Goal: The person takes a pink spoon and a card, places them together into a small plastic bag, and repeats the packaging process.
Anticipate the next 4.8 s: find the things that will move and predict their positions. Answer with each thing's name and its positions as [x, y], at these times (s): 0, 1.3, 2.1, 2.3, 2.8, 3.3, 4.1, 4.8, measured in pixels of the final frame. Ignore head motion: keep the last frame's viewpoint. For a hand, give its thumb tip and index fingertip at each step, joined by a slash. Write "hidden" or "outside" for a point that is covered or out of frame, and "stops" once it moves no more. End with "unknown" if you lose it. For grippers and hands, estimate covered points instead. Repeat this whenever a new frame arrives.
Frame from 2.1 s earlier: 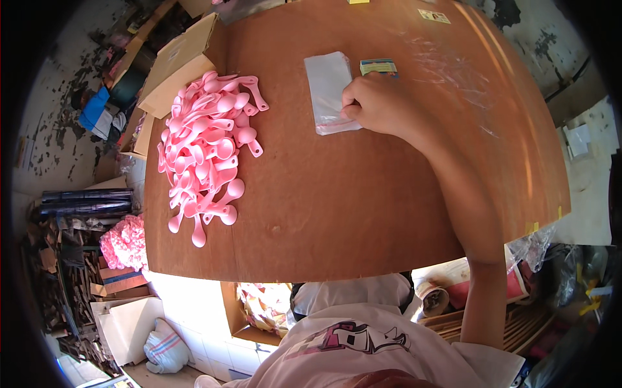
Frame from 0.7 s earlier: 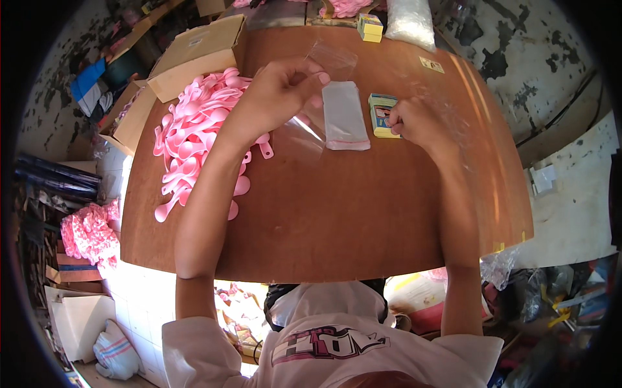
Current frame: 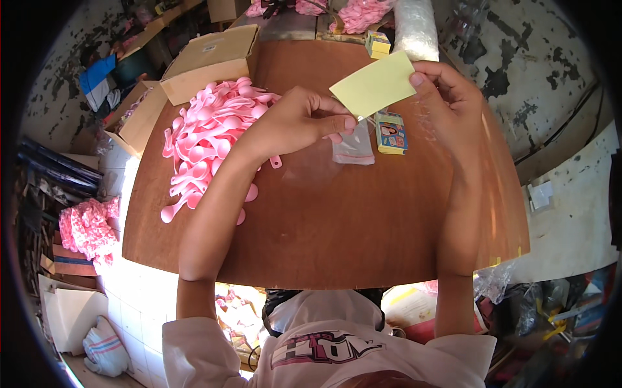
clear plastic bag: [335, 131] [331, 148] [274, 84] [274, 82] [278, 85] [323, 96] [314, 136] [327, 141]
yellow-backed printed card: [374, 85] [327, 156] [271, 94] [274, 92] [273, 98] [314, 102] [310, 143] [321, 151]
pink plastic spoon: hidden hidden hidden hidden [301, 135] [337, 120] [407, 86] [377, 99]
left hand: [354, 120]/[354, 125] [363, 117]/[366, 108] [276, 77]/[280, 51] [275, 71]/[278, 44] [285, 79]/[280, 53] [318, 111]/[323, 82] [332, 132]/[336, 113] [348, 140]/[352, 108]
right hand: [411, 74]/[408, 65] [354, 141]/[348, 131] [272, 164]/[262, 159] [266, 162]/[257, 158] [319, 116]/[311, 112] [348, 105]/[348, 99] [440, 71]/[435, 59] [407, 70]/[396, 69]

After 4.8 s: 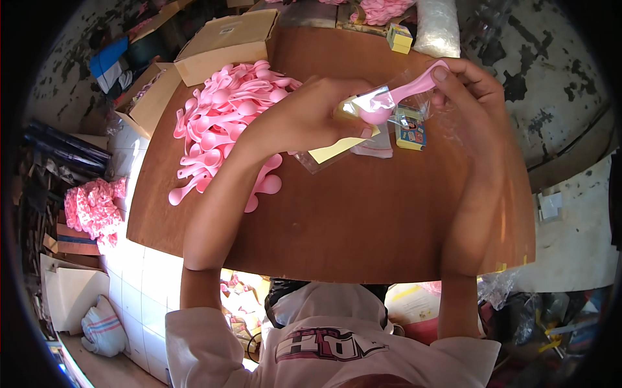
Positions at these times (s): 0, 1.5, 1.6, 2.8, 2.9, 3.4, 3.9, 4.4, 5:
clear plastic bag: [348, 131] [356, 128] [354, 131] [371, 133] [373, 134] [359, 104] [371, 115] [366, 124] [378, 125]
yellow-backed printed card: [340, 141] [346, 145] [342, 149] [345, 148] [349, 146] [346, 123] [360, 135] [364, 137] [376, 137]
pink plastic spoon: [403, 92] [381, 96] [376, 101] [384, 122] [389, 117] [375, 74] [384, 86] [367, 116] [374, 97]
thin adhesive backing strip: hidden hidden hidden [418, 100] [426, 97] [528, 115] [479, 115] hidden hidden
left hand: [371, 131]/[376, 99] [380, 123]/[387, 91] [382, 119]/[388, 80] [377, 136]/[402, 96] [386, 129]/[410, 86] [373, 93]/[376, 37] [389, 95]/[389, 85] [388, 91]/[369, 36] [384, 106]/[384, 97]
right hand: [435, 66]/[424, 63] [408, 70]/[409, 60] [395, 87]/[396, 80] [425, 91]/[434, 90] [435, 88]/[441, 89] [552, 116]/[546, 100] [475, 111]/[474, 99] [381, 83]/[378, 81] [412, 79]/[403, 71]

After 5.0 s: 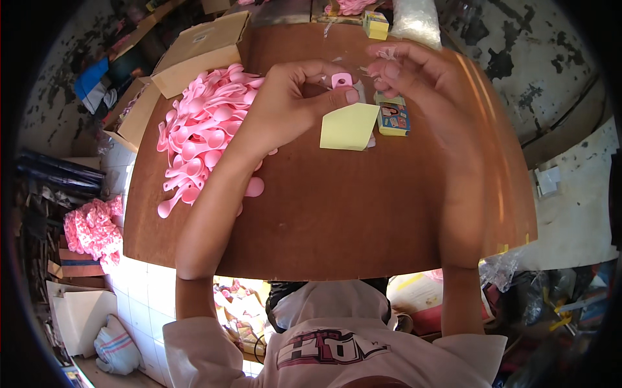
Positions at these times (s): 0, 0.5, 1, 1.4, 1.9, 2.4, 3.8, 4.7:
clear plastic bag: [350, 114] [348, 110] [351, 118] [344, 118] [333, 105] [285, 255] hidden hidden
yellow-backed printed card: [349, 127] [348, 123] [351, 131] [344, 130] [331, 116] [267, 267] hidden hidden
pink plastic spoon: [342, 85] [340, 82] [342, 76] [339, 75] [329, 63] [294, 226] hidden hidden
clear plastic bag: [353, 136] [353, 136] [353, 136] [353, 136] [353, 136] [353, 136] [347, 116] [346, 105]
left hand: [354, 94]/[355, 84] [335, 64]/[346, 59] [322, 55]/[342, 47] [309, 55]/[330, 58] [326, 91]/[329, 48] [267, 253]/[284, 219] [356, 137]/[363, 124] [340, 109]/[343, 105]
right hand: [379, 61]/[369, 54] [372, 71]/[363, 64] [388, 68]/[374, 60] [393, 74]/[375, 70] [354, 98]/[359, 59] [397, 70]/[391, 34] [361, 133]/[362, 131] [383, 115]/[380, 111]

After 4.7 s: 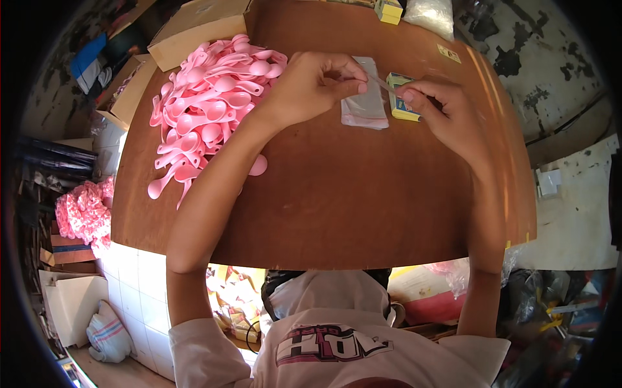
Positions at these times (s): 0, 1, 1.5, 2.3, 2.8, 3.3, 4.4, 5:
clear plastic bag: [371, 80] [353, 84] [366, 96] [358, 113] [300, 56] [264, 57] [324, 69] [355, 103]
yellow-backed printed card: [402, 95] [410, 55] [389, 83] [350, 124] [284, 95] [259, 89] [299, 110] [334, 133]
pink plastic spoon: hidden hidden hidden hidden hidden [274, 113] [430, 65] [421, 48]
left hand: [360, 86]/[363, 81] [371, 78]/[371, 49] [385, 94]/[385, 54] [380, 91]/[385, 58] [319, 52]/[327, 0] [300, 34]/outside [328, 80]/[337, 25] [369, 112]/[389, 41]
right hand: [406, 96]/[402, 92] [456, 49]/[449, 45] [415, 65]/[411, 63] [384, 116]/[373, 105] [381, 62]/[378, 42] [267, 110]/[270, 99] [432, 56]/[455, 9] [431, 39]/[465, 17]

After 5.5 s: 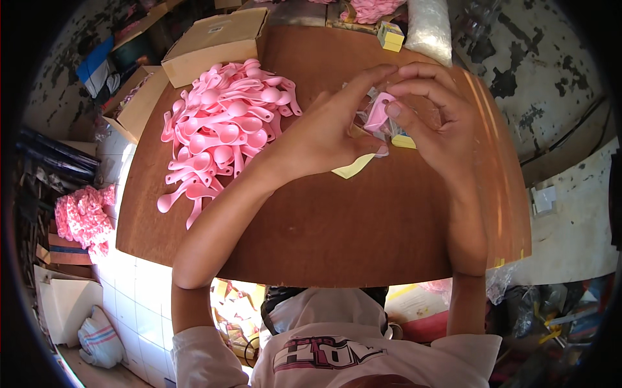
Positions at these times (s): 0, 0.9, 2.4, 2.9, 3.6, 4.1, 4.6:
clear plastic bag: [367, 141] [382, 152] [391, 130] [400, 146] [373, 188] [363, 200] [359, 208]
yellow-backed printed card: [354, 162] [367, 173] [385, 149] [401, 168] [369, 208] [360, 212] [357, 218]
pink plastic spoon: [377, 114] [378, 149] [390, 134] [397, 140] [369, 168] [358, 177] [357, 178]
left hand: [387, 139]/[397, 63] [398, 122]/[399, 107] [394, 108]/[400, 89] [407, 147]/[408, 96] [373, 173]/[377, 160] [353, 167]/[363, 159] [343, 167]/[355, 165]
right hand: [389, 101]/[399, 73] [408, 109]/[405, 85] [479, 130]/[483, 125] [413, 126]/[409, 118] [394, 169]/[388, 157] [386, 170]/[381, 161] [390, 181]/[384, 175]

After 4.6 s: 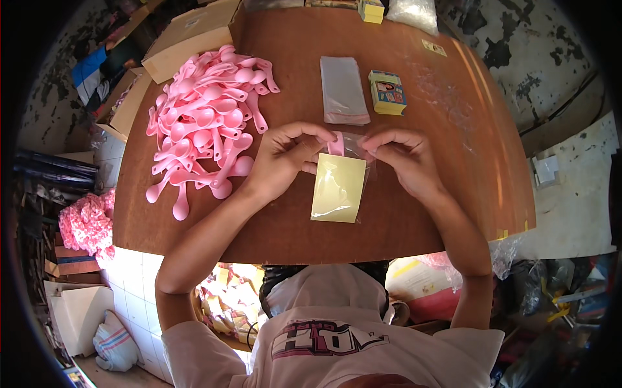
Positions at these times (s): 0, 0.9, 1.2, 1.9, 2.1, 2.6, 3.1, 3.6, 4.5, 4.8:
clear plastic bag: [340, 178] [235, 286] hidden hidden hidden hidden hidden hidden hidden hidden
clear plastic bag: [344, 90] [344, 90] [342, 90] [342, 91] [346, 82] [326, 146] [304, 132] [299, 158] [339, 175] [342, 165]
yellow-backed printed card: [388, 90] [388, 90] [388, 90] [388, 90] [388, 90] [385, 89] [401, 103] [325, 145] [348, 172] [345, 173]
left hand: [318, 136]/[332, 133] [233, 303]/[244, 285] [234, 321]/[238, 295] [317, 121]/[338, 108] [319, 126]/[338, 105] [330, 157]/[330, 148] [307, 134]/[303, 104] [327, 163]/[322, 104] [356, 169]/[358, 95] [349, 169]/[349, 103]
right hand: [372, 147]/[364, 141] [388, 145]/[389, 125] [356, 105]/[355, 103] [359, 93]/[360, 93] [373, 80]/[374, 77] [398, 102]/[396, 95] [447, 95]/[445, 93] [383, 117]/[384, 114] [376, 148]/[375, 146] [377, 145]/[372, 135]

